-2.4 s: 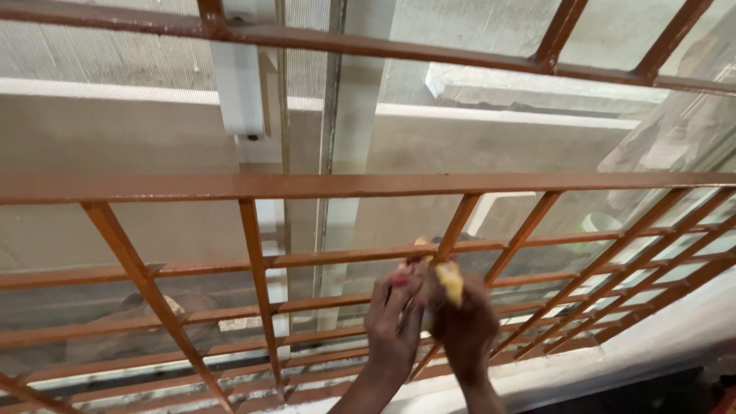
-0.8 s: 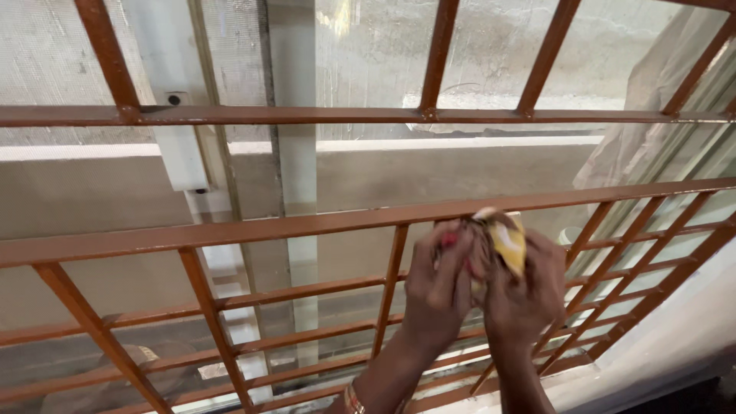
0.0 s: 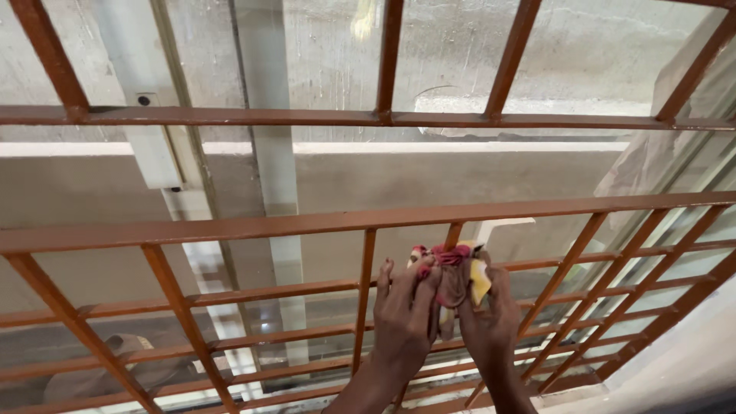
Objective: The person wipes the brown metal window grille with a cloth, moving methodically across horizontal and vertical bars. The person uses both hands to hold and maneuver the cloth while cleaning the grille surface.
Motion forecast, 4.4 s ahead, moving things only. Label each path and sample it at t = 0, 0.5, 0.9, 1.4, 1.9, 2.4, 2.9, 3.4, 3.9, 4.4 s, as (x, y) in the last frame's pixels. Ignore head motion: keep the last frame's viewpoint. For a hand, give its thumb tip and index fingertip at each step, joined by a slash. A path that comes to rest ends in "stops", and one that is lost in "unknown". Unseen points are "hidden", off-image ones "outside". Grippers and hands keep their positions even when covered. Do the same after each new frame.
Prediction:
pink and yellow cloth: (452, 276) (441, 300) (431, 312) (437, 321) (428, 356) (428, 351) (412, 391) (419, 388) (410, 404) (401, 405)
left hand: (434, 284)/(433, 261) (434, 327)/(429, 311) (409, 318)/(402, 300) (414, 319)/(414, 307) (407, 362)/(401, 349) (408, 357)/(407, 347) (398, 390)/(395, 378) (399, 390)/(401, 376) (396, 412)/(398, 403) (390, 403)/(388, 395)
right hand: (459, 281)/(476, 267) (442, 310)/(458, 298) (442, 314)/(459, 298) (441, 319)/(451, 303) (434, 361)/(444, 347) (432, 361)/(439, 344) (424, 393)/(428, 381) (423, 393)/(422, 377) (413, 409)/(417, 393) (407, 410)/(407, 398)

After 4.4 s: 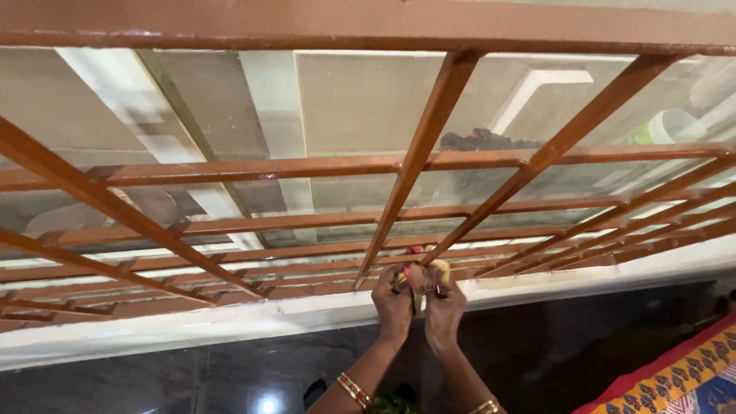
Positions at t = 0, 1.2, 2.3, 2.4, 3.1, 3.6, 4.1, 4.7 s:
pink and yellow cloth: (422, 276) (404, 287) (420, 278) (399, 279) (411, 279) (434, 286) (404, 291) (476, 281)
left hand: (412, 274)/(410, 266) (396, 288)/(393, 282) (402, 292)/(409, 290) (384, 300)/(390, 294) (409, 302)/(410, 292) (433, 300)/(437, 300) (404, 309)/(406, 306) (464, 324)/(463, 302)
right hand: (426, 281)/(428, 270) (405, 288)/(406, 280) (405, 292)/(402, 272) (389, 294)/(388, 274) (408, 295)/(402, 281) (431, 298)/(431, 277) (397, 299)/(396, 284) (484, 301)/(479, 281)

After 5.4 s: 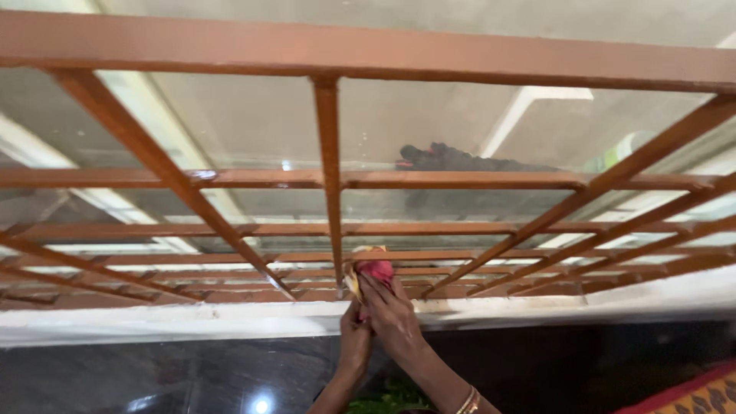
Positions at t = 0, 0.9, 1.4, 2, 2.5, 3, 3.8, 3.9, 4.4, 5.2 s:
pink and yellow cloth: (369, 274) (423, 302) (407, 300) (383, 303) (389, 308) (418, 300) (434, 302) (442, 300) (482, 289) (496, 286)
left hand: (373, 312)/(374, 300) (407, 303)/(397, 288) (387, 294)/(395, 291) (375, 300)/(376, 294) (382, 303)/(383, 297) (412, 298)/(407, 288) (427, 297)/(425, 293) (438, 298)/(436, 293) (478, 292)/(474, 272) (494, 292)/(488, 273)
right hand: (367, 305)/(363, 280) (428, 299)/(435, 293) (430, 291)/(423, 285) (391, 299)/(385, 287) (392, 305)/(392, 292) (430, 292)/(424, 289) (444, 299)/(439, 293) (451, 298)/(448, 294) (490, 285)/(491, 271) (504, 282)/(503, 276)

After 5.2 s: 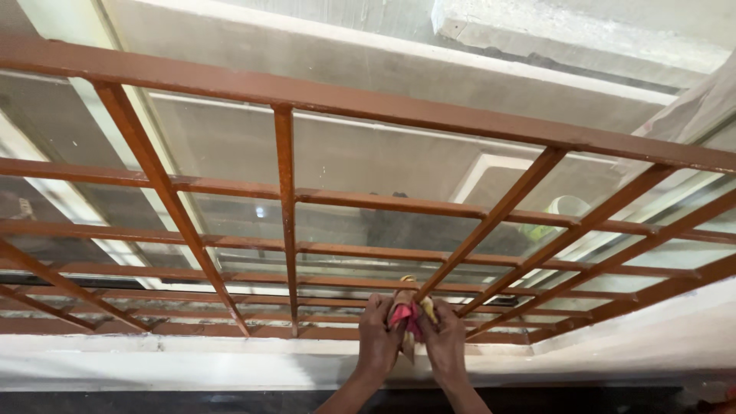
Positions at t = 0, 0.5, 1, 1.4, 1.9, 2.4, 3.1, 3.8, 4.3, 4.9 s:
pink and yellow cloth: (408, 313) (441, 296) (436, 279) (429, 285) (470, 246) (462, 253) (504, 201) (493, 228) (630, 162) (56, 156)
left hand: (405, 318)/(399, 299) (437, 295)/(424, 286) (429, 279)/(418, 273) (427, 298)/(422, 270) (471, 266)/(469, 223) (463, 270)/(461, 234) (505, 218)/(510, 173) (491, 260)/(487, 209) (625, 219)/(653, 136) (142, 181)/(79, 150)
right hand: (418, 308)/(417, 303) (458, 294)/(460, 288) (453, 285)/(458, 278) (438, 288)/(445, 275) (492, 238)/(504, 224) (475, 250)/(487, 238) (527, 193)/(552, 182) (508, 229)/(526, 217) (635, 126)/(634, 124) (0, 98)/(19, 26)

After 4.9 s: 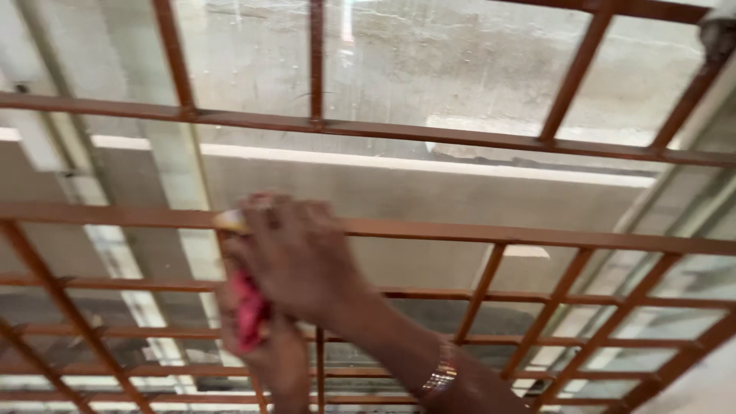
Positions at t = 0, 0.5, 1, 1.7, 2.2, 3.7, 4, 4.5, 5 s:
pink and yellow cloth: (245, 276) (375, 257) (657, 271) (545, 293) (558, 285) (513, 333) (528, 327) (536, 334) (521, 355)
left hand: (283, 288)/(246, 270) (412, 279)/(388, 264) (671, 309)/(655, 303) (534, 298)/(539, 269) (551, 291)/(547, 261) (503, 333)/(473, 303) (510, 337)/(517, 317) (525, 347)/(525, 314) (506, 368)/(499, 338)
right hand: (232, 246)/(247, 206) (372, 235)/(382, 202) (668, 268)/(678, 215) (535, 302)/(552, 275) (553, 291)/(567, 269) (531, 342)/(546, 327) (531, 335)/(553, 323) (538, 342)/(558, 324) (521, 368)/(534, 344)

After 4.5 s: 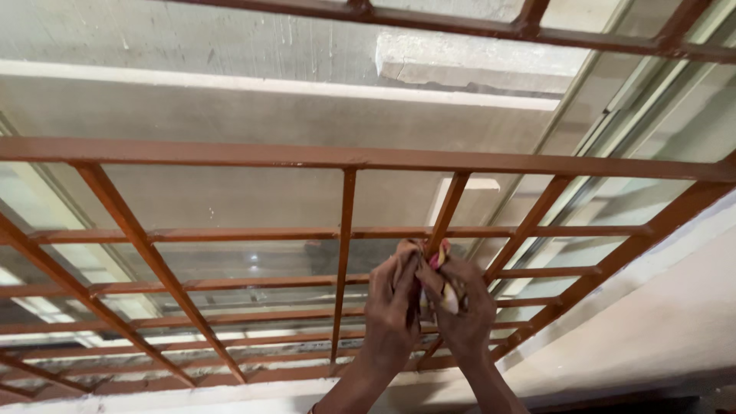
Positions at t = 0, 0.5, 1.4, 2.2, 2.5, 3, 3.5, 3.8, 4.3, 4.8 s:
pink and yellow cloth: (425, 274) (421, 294) (409, 294) (399, 323) (393, 329) (396, 328) (389, 347) (377, 362) (380, 373) (379, 367)
left hand: (415, 287)/(413, 256) (405, 308)/(399, 280) (397, 301)/(396, 278) (389, 330)/(384, 308) (381, 332)/(382, 313) (389, 329)/(390, 320) (371, 360)/(370, 339) (370, 363)/(362, 348) (370, 364)/(373, 353) (367, 371)/(367, 355)
right hand: (428, 282)/(446, 264) (421, 306)/(436, 283) (413, 306)/(418, 283) (407, 332)/(408, 311) (396, 340)/(398, 318) (403, 332)/(400, 316) (390, 364)/(396, 355) (383, 360)/(385, 344) (385, 367)/(386, 347) (386, 373)/(384, 362)

